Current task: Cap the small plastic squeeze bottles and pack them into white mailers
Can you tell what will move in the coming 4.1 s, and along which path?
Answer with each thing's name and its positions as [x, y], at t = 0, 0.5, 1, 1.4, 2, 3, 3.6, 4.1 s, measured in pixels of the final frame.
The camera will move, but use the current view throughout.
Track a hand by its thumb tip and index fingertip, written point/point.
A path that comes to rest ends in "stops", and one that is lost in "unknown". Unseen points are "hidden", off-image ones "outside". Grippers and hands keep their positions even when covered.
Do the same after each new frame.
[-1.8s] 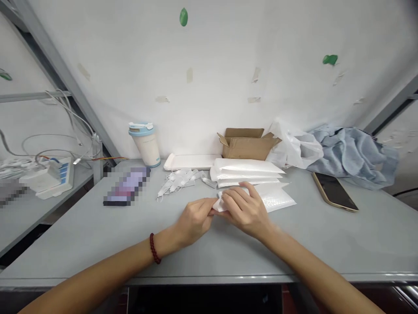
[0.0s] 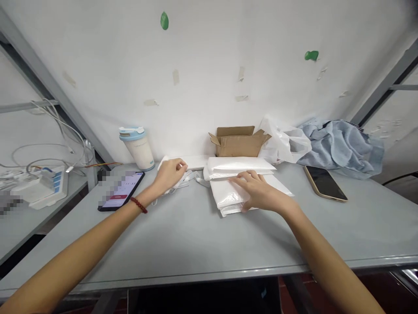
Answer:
white bubble mailer: [189, 162] [188, 162] [179, 147] [185, 182] [209, 182] [249, 194] [244, 189] [241, 191]
small clear plastic squeeze bottle: [202, 181] [202, 181] [202, 181] hidden hidden hidden [202, 190] [188, 187]
left hand: [189, 168]/[189, 173] [189, 164]/[193, 167] [174, 150]/[179, 151] [196, 195]/[206, 192] [179, 181]/[183, 185] [196, 191]/[198, 181] [200, 193]/[204, 189] [187, 183]/[186, 185]
right hand: [243, 207]/[229, 184] [225, 213]/[220, 185] [212, 203]/[213, 179] [220, 190]/[212, 184] [236, 183]/[228, 179] [222, 200]/[216, 177] [221, 193]/[217, 176] [217, 199]/[214, 179]

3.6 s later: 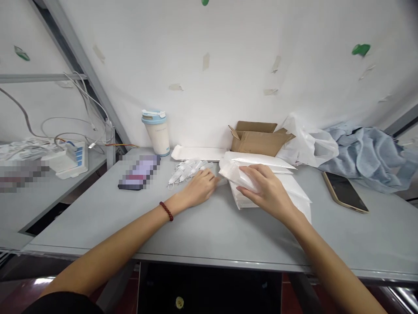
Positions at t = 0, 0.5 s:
small clear plastic squeeze bottle: [219, 181] [212, 176]
left hand: [216, 184]/[220, 180] [211, 172]/[207, 174]

